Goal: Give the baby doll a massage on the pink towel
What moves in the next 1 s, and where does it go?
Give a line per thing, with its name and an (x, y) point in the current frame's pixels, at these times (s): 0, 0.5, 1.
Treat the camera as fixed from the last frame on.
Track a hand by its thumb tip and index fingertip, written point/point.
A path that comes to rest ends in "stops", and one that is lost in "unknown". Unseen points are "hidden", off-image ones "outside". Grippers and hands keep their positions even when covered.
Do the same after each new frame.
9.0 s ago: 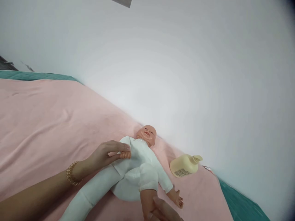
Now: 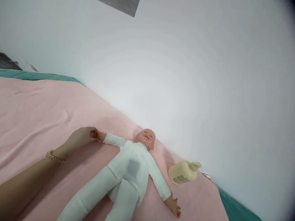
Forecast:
left hand: (97, 136)/(96, 137) (105, 136)/(106, 132) (115, 152)/(121, 149)

